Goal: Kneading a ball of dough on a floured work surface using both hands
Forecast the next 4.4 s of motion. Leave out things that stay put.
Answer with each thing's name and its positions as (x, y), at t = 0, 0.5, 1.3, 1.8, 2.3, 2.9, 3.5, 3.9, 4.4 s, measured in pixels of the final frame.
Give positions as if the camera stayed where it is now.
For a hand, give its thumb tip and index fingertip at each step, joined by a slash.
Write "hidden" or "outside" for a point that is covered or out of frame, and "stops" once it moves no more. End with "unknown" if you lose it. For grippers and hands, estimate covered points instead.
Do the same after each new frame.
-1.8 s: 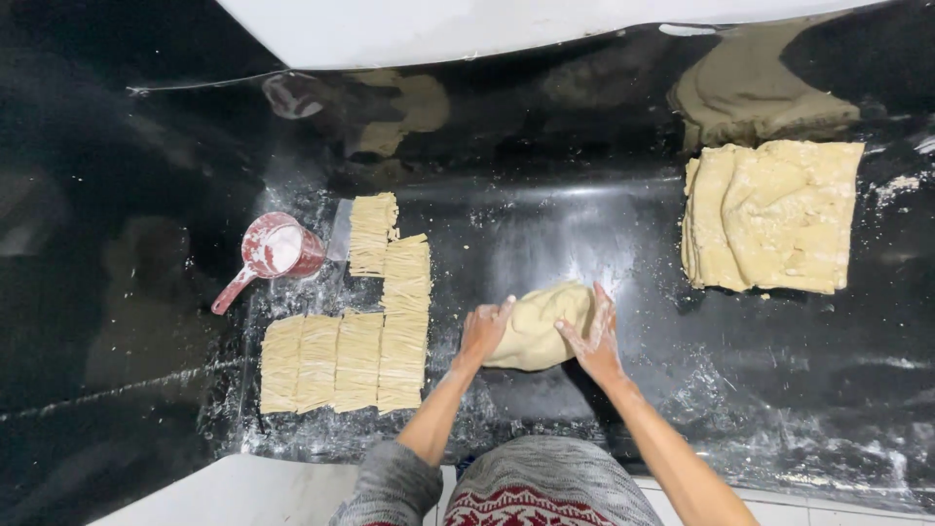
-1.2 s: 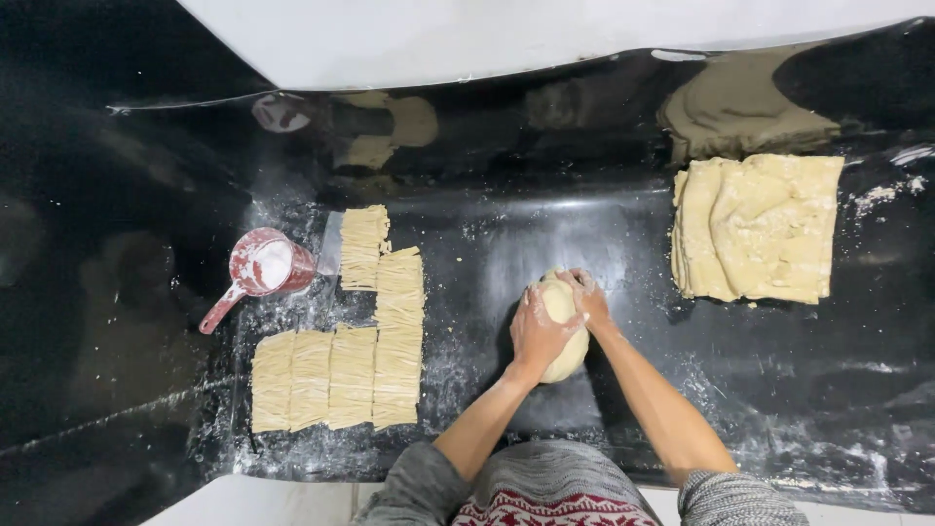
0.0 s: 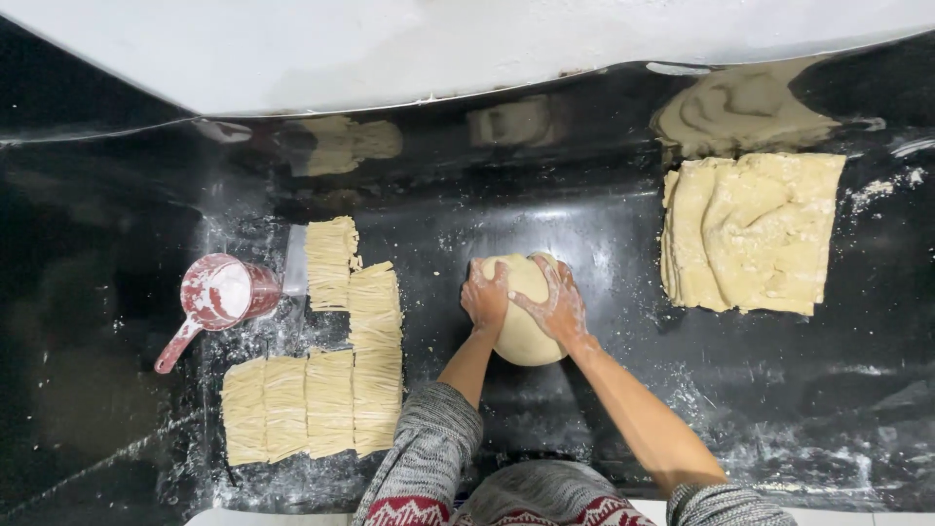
ball of pale yellow dough: (526, 310) (531, 294) (523, 300) (533, 383) (496, 347) (493, 313) (498, 332) (515, 339) (503, 314)
left hand: (499, 261)/(488, 265) (503, 254)/(493, 246) (544, 343)/(517, 299) (534, 372)/(513, 358) (476, 305)/(467, 310) (450, 288)/(444, 283) (509, 348)/(474, 313) (507, 323)/(475, 301) (481, 285)/(473, 284)
right hand: (507, 295)/(532, 256) (524, 251)/(542, 251) (535, 262)/(550, 256) (534, 416)/(554, 343) (482, 358)/(497, 314) (488, 270)/(495, 268) (522, 310)/(531, 297) (533, 391)/(539, 348) (489, 368)/(513, 295)

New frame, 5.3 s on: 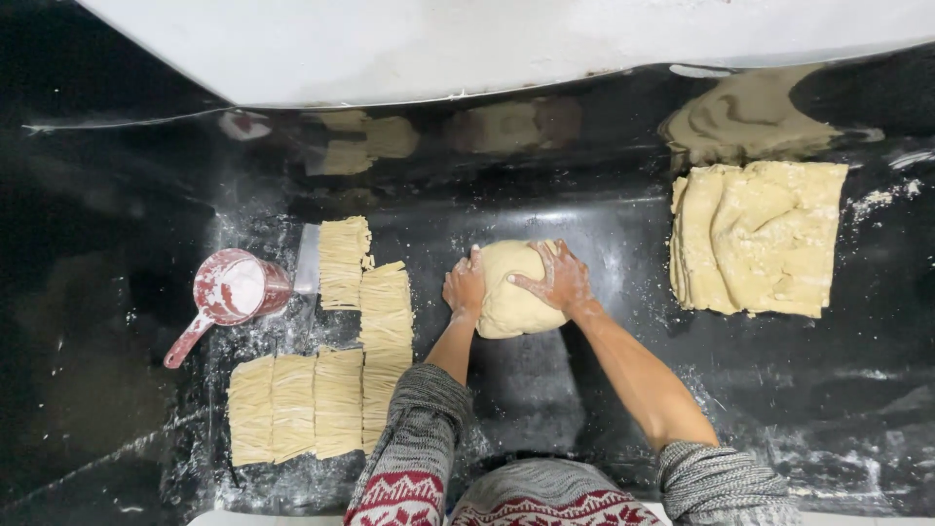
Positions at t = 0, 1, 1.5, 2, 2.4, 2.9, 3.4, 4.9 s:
ball of pale yellow dough: (517, 289) (532, 344) (536, 313) (525, 298) (518, 296) (525, 348) (552, 383) (533, 314)
left hand: (475, 248)/(474, 266) (549, 350)/(496, 308) (527, 268)/(498, 258) (492, 243)/(490, 243) (479, 237)/(481, 242) (496, 278)/(495, 317) (567, 382)/(539, 352) (504, 258)/(505, 253)
right hand: (509, 278)/(529, 247) (537, 309)/(549, 285) (545, 259)/(547, 250) (540, 244)/(538, 246) (534, 243)/(538, 245) (540, 287)/(549, 301) (572, 353)/(567, 333) (561, 253)/(566, 255)

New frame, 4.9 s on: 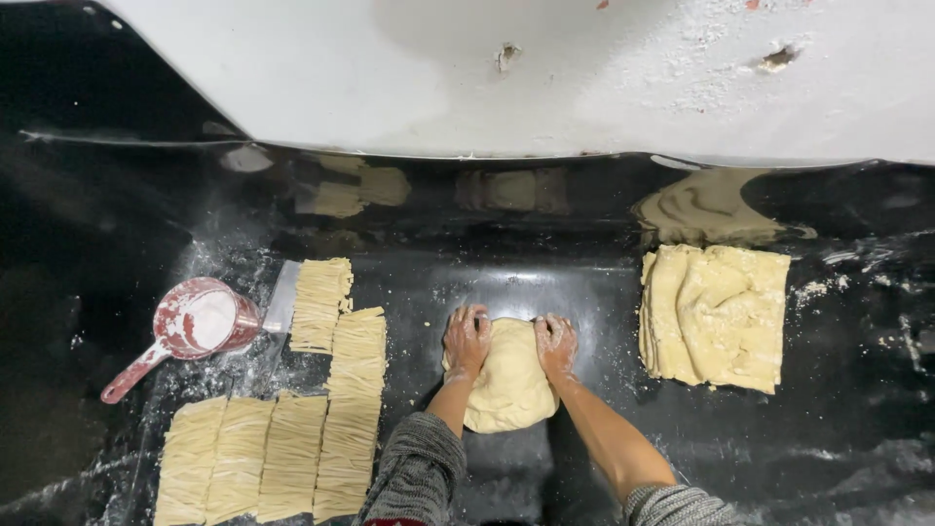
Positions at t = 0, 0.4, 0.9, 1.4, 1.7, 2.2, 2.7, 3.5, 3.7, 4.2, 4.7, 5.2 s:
ball of pale yellow dough: (507, 376) (506, 382) (511, 419) (516, 406) (516, 381) (513, 359) (511, 376) (497, 370) (494, 361) (497, 344) (500, 333) (517, 374)
left hand: (483, 317)/(484, 312) (488, 343)/(482, 341) (472, 463)/(476, 409) (526, 414)/(501, 354) (527, 359)/(488, 323) (512, 324)/(491, 307) (508, 339)/(491, 326) (483, 342)/(453, 353) (472, 332)/(454, 348) (468, 320)/(454, 327) (474, 311)/(457, 320) (507, 337)/(464, 308)
right hand: (537, 317)/(541, 319) (531, 328)/(539, 321) (499, 448)/(547, 382) (509, 389)/(516, 344) (515, 350)/(517, 321) (511, 324)/(528, 305) (509, 341)/(529, 323) (486, 405)/(520, 345) (488, 364)/(516, 327) (490, 303)/(514, 302) (505, 282)/(520, 297) (543, 357)/(552, 378)

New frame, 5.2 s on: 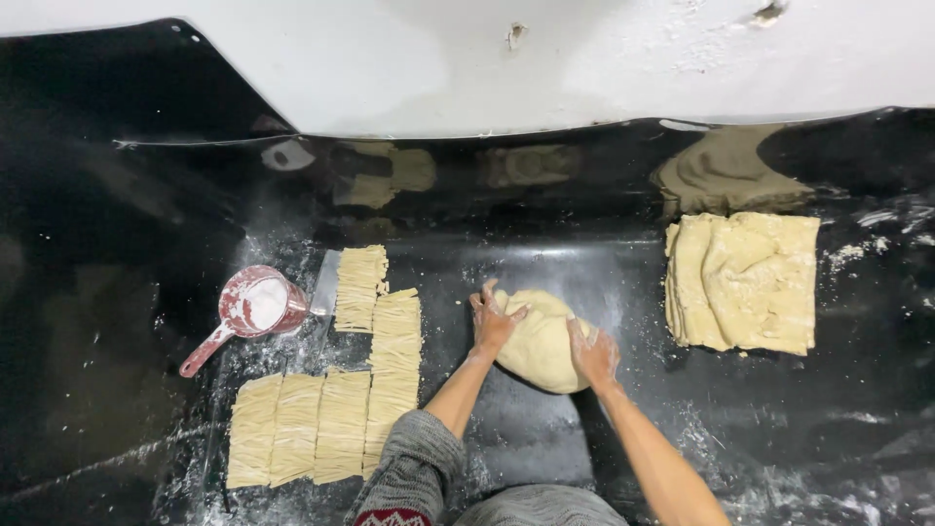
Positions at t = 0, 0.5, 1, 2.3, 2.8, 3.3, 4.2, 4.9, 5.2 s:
ball of pale yellow dough: (542, 340) (530, 346) (526, 325) (541, 349) (526, 372) (517, 350) (514, 339) (532, 333) (536, 368)
left hand: (531, 306)/(489, 282) (530, 328)/(505, 295) (502, 275)/(495, 281) (560, 338)/(530, 301) (529, 365)/(505, 358) (499, 304)/(477, 306) (493, 291)/(478, 296) (538, 331)/(515, 313) (567, 390)/(544, 368)
right hand: (565, 321)/(576, 344) (521, 356)/(544, 347) (513, 285)/(530, 293) (582, 345)/(575, 339) (510, 375)/(529, 320) (513, 299)/(515, 298) (522, 283)/(527, 288) (562, 311)/(565, 321) (580, 350)/(570, 351)

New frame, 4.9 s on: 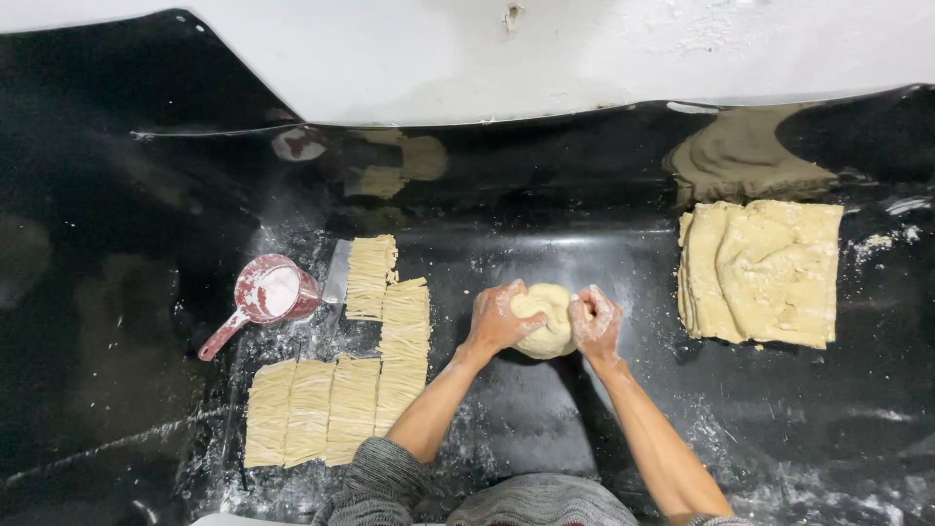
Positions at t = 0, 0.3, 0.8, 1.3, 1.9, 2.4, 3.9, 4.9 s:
ball of pale yellow dough: (542, 320) (546, 355) (547, 348) (549, 331) (547, 320) (548, 341) (509, 309) (520, 293)
left hand: (548, 318)/(525, 299) (576, 377)/(554, 355) (563, 331)/(550, 320) (552, 306)/(534, 300) (542, 287)/(534, 275) (547, 320)/(526, 294) (483, 275)/(489, 265) (506, 257)/(509, 250)
right hand: (573, 298)/(576, 308) (591, 337)/(581, 339) (592, 317)/(587, 325) (579, 284)/(579, 303) (584, 280)/(584, 280) (586, 315)/(584, 314) (501, 282)/(521, 292) (531, 245)/(531, 248)

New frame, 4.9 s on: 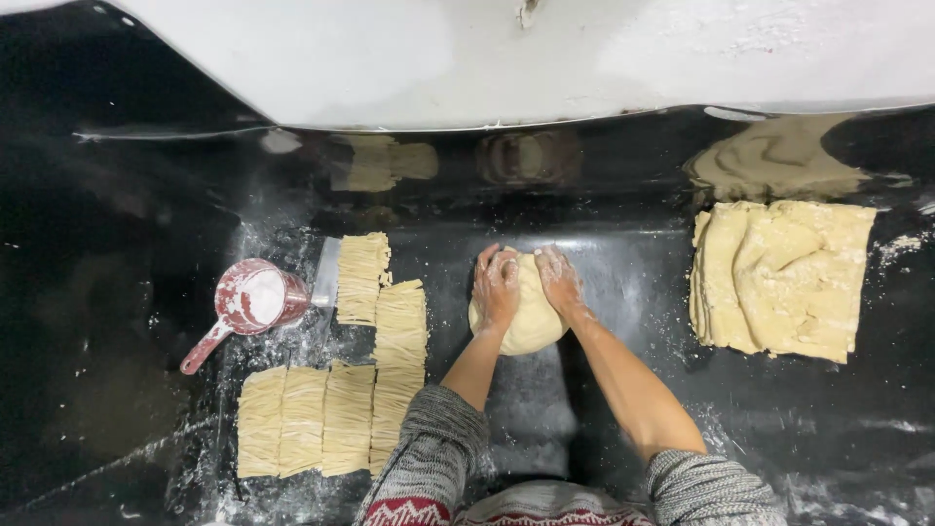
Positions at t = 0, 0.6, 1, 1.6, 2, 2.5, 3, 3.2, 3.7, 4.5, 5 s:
ball of pale yellow dough: (524, 304) (550, 353) (546, 348) (540, 309) (535, 289) (538, 303) (559, 374) (561, 388) (548, 381) (540, 340) (537, 349)
left hand: (510, 266)/(513, 258) (558, 366)/(544, 330) (562, 369)/(536, 325) (540, 286)/(520, 268) (518, 247)/(505, 253) (520, 274)/(506, 265) (557, 320)/(539, 314) (583, 370)/(566, 335) (540, 360)/(545, 340) (525, 281)/(524, 283) (536, 294)/(533, 296)
right hand: (537, 252)/(536, 252) (585, 380)/(596, 382) (553, 407)/(584, 364) (522, 350)/(567, 281) (523, 303)/(547, 250) (527, 319)/(567, 284) (588, 411)/(593, 417) (628, 390)/(624, 381) (564, 352)/(569, 336) (557, 284)/(557, 285) (562, 304)/(562, 310)

